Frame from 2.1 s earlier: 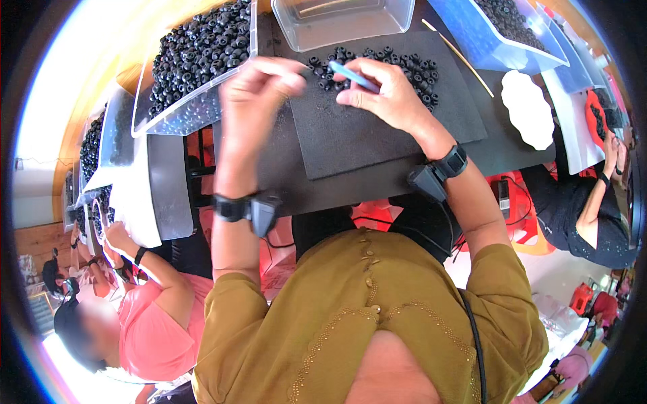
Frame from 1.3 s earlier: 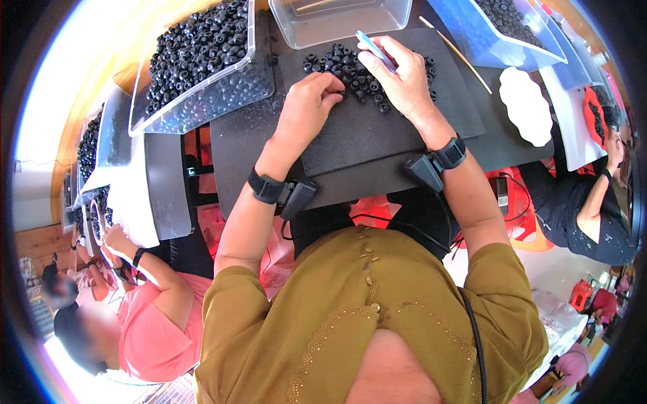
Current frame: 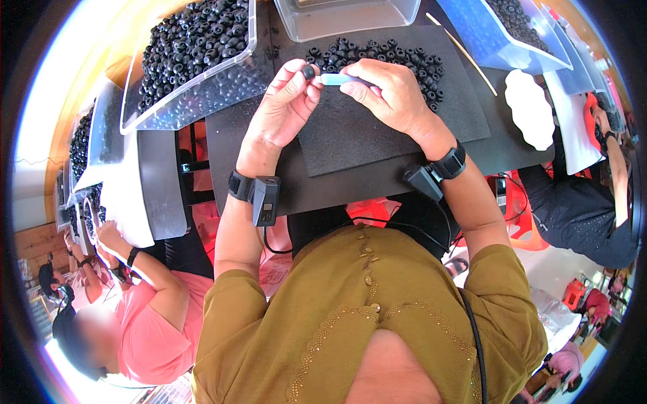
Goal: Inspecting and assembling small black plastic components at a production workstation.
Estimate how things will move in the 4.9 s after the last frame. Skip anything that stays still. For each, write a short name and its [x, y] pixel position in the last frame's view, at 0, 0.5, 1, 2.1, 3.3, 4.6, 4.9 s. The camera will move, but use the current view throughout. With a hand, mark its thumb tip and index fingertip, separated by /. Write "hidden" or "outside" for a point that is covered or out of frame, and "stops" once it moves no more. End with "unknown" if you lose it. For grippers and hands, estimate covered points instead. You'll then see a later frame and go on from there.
light blue trimming knife: [344, 80] [339, 79] [338, 82] [358, 51] [376, 50] [358, 66] [347, 76]
small black plastic cap: [308, 72] [313, 74] [313, 74] [324, 83] hidden hidden hidden
left hand: [295, 75]/[302, 63] [299, 77]/[305, 64] [298, 75]/[305, 65] [315, 87]/[316, 83] [304, 66]/[321, 48] [302, 76]/[310, 60] [301, 80]/[303, 61]
right hand: [343, 89]/[344, 74] [343, 88]/[347, 76] [342, 90]/[347, 79] [356, 59]/[355, 59] [362, 56]/[363, 48] [349, 74]/[353, 65] [346, 82]/[348, 75]

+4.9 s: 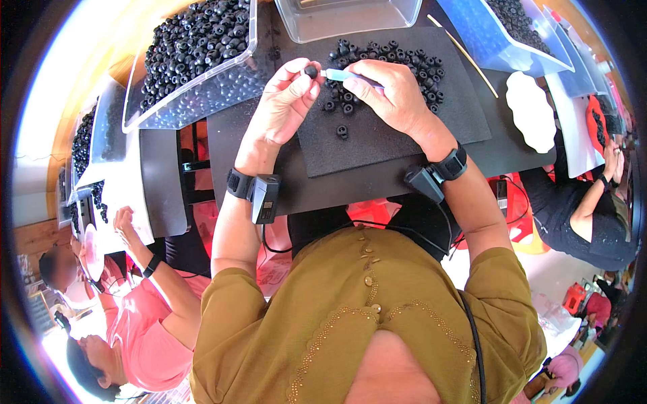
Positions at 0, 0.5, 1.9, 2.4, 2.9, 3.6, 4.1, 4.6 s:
light blue trimming knife: [348, 77] [343, 81] [351, 59] [361, 66] [395, 43] [387, 47] [353, 69] [343, 79]
small black plastic cap: [310, 71] [314, 75] [331, 84] [300, 64] hidden hidden hidden hidden
small black plastic cap: [342, 131] [342, 131] [342, 131] [342, 131] [342, 131] [331, 82] [315, 69] [313, 71]
left hand: [301, 81]/[304, 62] [304, 82]/[307, 66] [319, 88]/[322, 78] [279, 68]/[277, 58] [208, 76]/[202, 65] [322, 91]/[329, 76] [302, 76]/[310, 60] [299, 77]/[307, 60]
right hand: [346, 84]/[348, 77] [344, 89]/[348, 80] [343, 74]/[343, 75] [343, 84]/[348, 71] [372, 53]/[372, 50] [369, 53]/[368, 50] [351, 76]/[354, 73] [344, 90]/[348, 80]

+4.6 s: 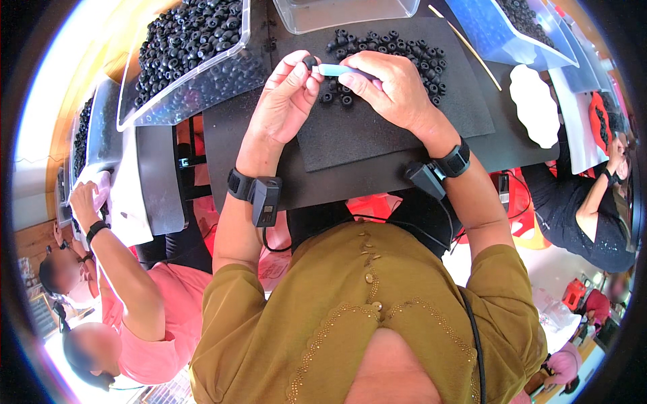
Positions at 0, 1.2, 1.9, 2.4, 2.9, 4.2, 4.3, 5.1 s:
light blue trimming knife: [341, 71] [336, 72] [349, 60] [368, 47] [373, 44] [338, 74] [337, 74] [333, 75]
small black plastic cap: [327, 99] [327, 99] [327, 99] [327, 99] [326, 99] [299, 66] [299, 65] [305, 71]
left hand: [295, 69]/[303, 51] [294, 70]/[300, 62] [323, 82]/[326, 74] [136, 67]/[130, 60] [327, 104]/[325, 87] [285, 71]/[295, 53] [285, 71]/[294, 53] [293, 72]/[299, 62]
right hand: [341, 81]/[346, 71] [340, 80]/[346, 72] [335, 78]/[338, 73] [351, 55]/[352, 50] [357, 50]/[360, 44] [338, 81]/[340, 72] stops

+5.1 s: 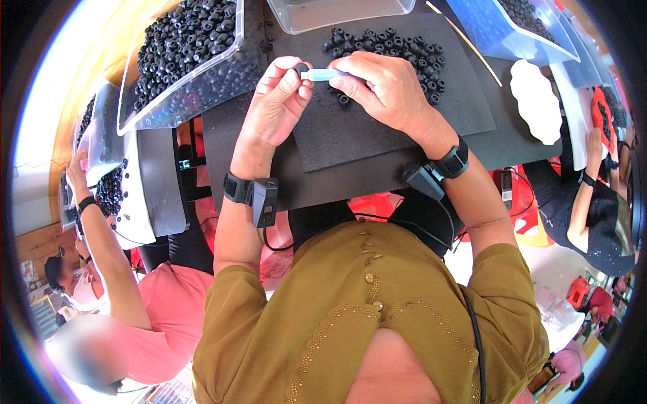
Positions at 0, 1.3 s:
light blue trimming knife: [329, 75] [345, 60]
small black plastic cap: [300, 71] [328, 85]
left hand: [289, 73]/[295, 62] [314, 83]/[320, 79]

